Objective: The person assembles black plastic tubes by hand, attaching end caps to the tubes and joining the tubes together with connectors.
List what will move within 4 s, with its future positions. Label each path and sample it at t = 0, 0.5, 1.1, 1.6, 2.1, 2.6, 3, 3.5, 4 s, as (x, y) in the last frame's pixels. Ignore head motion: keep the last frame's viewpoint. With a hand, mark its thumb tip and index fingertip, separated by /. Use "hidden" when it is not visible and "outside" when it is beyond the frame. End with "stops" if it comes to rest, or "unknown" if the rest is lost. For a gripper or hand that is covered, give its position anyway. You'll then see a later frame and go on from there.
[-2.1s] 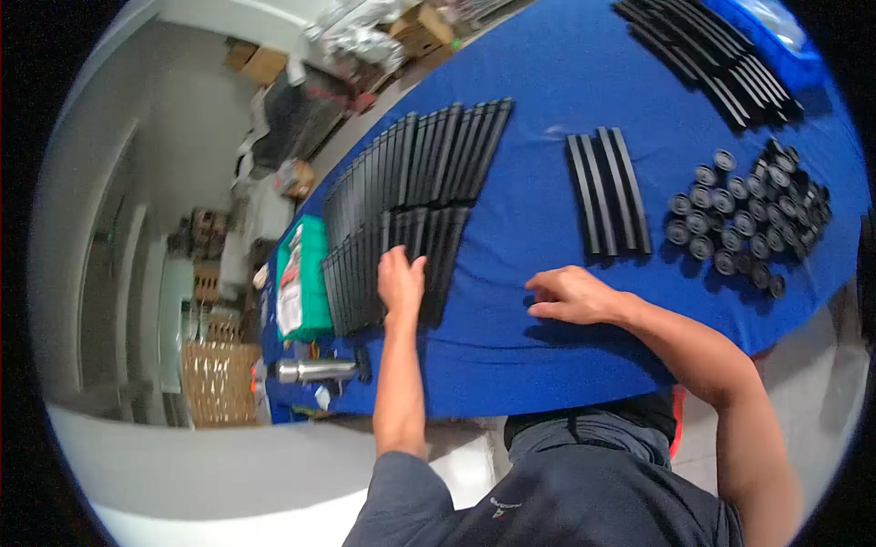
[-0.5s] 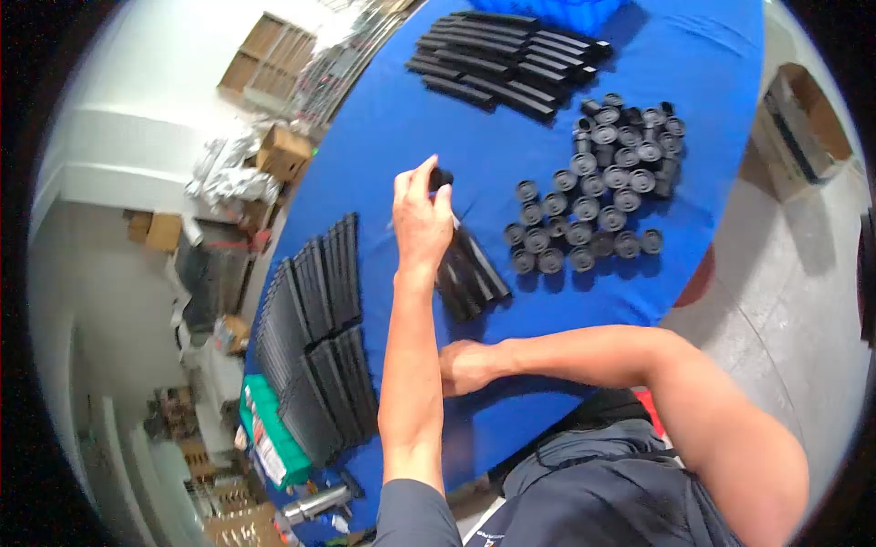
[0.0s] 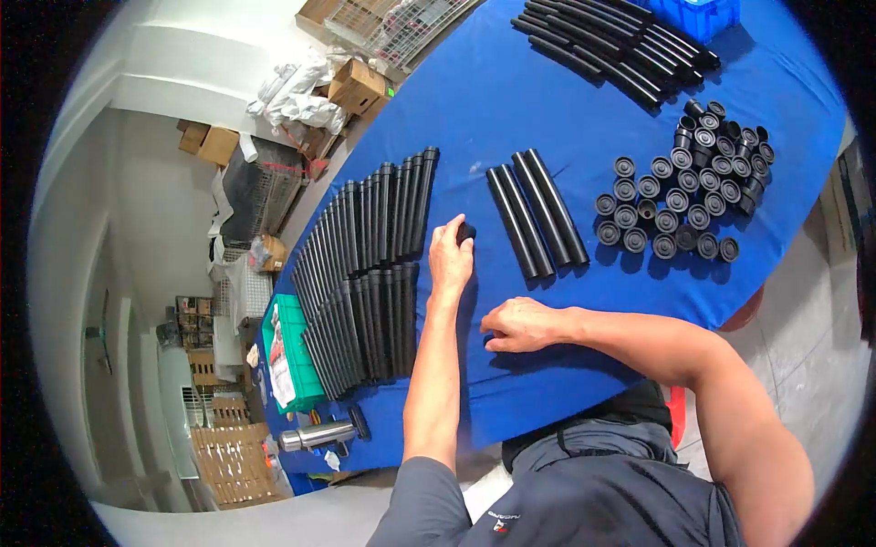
black plastic tube: (512, 223) (512, 223) (490, 221) (452, 351) (475, 357) (486, 369) (465, 366) (467, 368) (475, 370)
left hand: (469, 243)/(460, 217) (506, 250)/(518, 232) (503, 238)/(492, 208) (467, 350)/(452, 342) (476, 371)/(451, 349) (485, 391)/(478, 376) (480, 384)/(472, 365) (478, 383)/(488, 386) (483, 380)/(467, 368)
right hand: (492, 348)/(489, 333) (500, 361)/(509, 347) (499, 361)/(504, 348) (485, 369)/(456, 330) (489, 365)/(471, 353) (503, 374)/(481, 369) (497, 377)/(478, 355) (491, 363)/(479, 354) (502, 371)/(470, 368)

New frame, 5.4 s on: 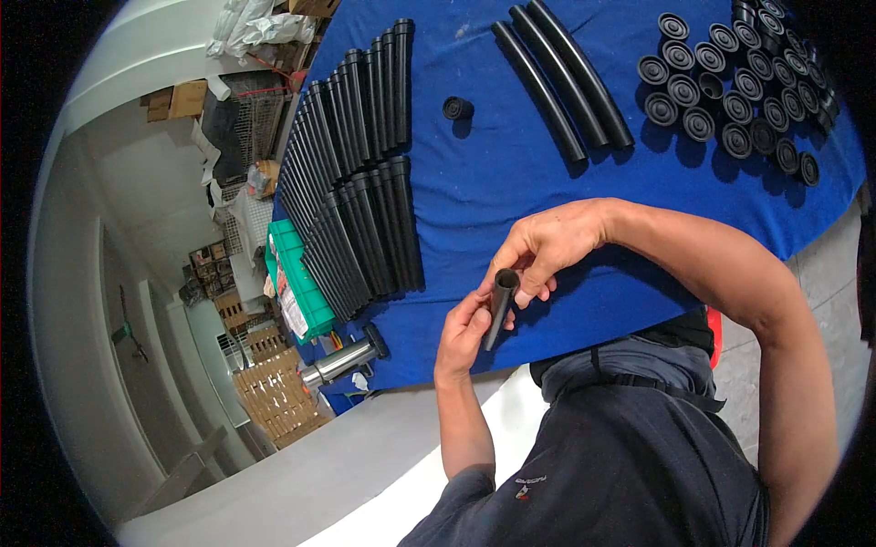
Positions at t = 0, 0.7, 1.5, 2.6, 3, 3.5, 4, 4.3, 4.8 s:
black plastic tube: (500, 306) (486, 257) (485, 262) (480, 289) (429, 272) (435, 262) (429, 266) (427, 260) (444, 251)
black round end cap: (458, 109) (458, 109) (445, 193) (495, 223) (495, 206) (500, 214) (496, 221) (498, 213) (509, 207)
left hand: (492, 315)/(502, 290) (482, 265)/(472, 247) (462, 196)/(418, 169) (483, 268)/(510, 245) (444, 260)/(438, 245) (458, 249)/(449, 234) (458, 247)/(454, 235) (452, 250)/(450, 226) (439, 255)/(435, 239)
right hand: (525, 307)/(487, 301) (503, 255)/(492, 238) (485, 220)/(477, 198) (479, 235)/(477, 216) (488, 221)/(481, 201) (498, 236)/(483, 209) (493, 240)/(477, 217) (494, 233)/(483, 208) (497, 234)/(492, 210)

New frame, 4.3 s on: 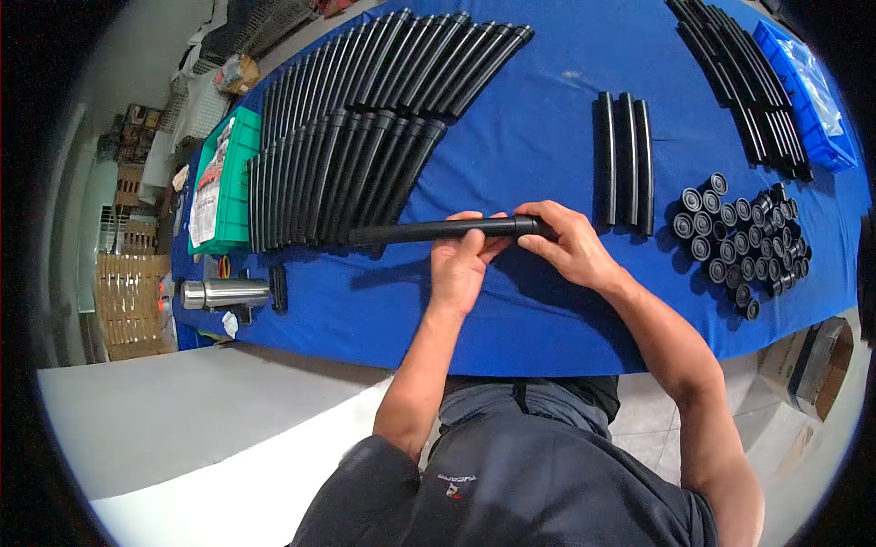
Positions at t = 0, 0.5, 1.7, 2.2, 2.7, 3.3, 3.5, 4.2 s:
black plastic tube: (438, 230) (459, 230) (471, 231) (473, 234) (470, 240) stops
black round end cap: (528, 226) (539, 226) (543, 228) (541, 231) (537, 242) (537, 246) stops
left hand: (473, 234)/(474, 211) (452, 231)/(454, 214) (455, 237)/(453, 221) (452, 237)/(456, 220) (454, 250)/(456, 230) (454, 245)/(458, 224) (450, 251)/(452, 230) (452, 253)/(452, 231)
right hand: (525, 240)/(522, 215) (523, 242)/(525, 220) (526, 245)/(527, 223) (527, 250)/(528, 225) (524, 263)/(523, 241) (519, 260)/(522, 240) (522, 264)/(521, 246) (520, 266)/(517, 250)

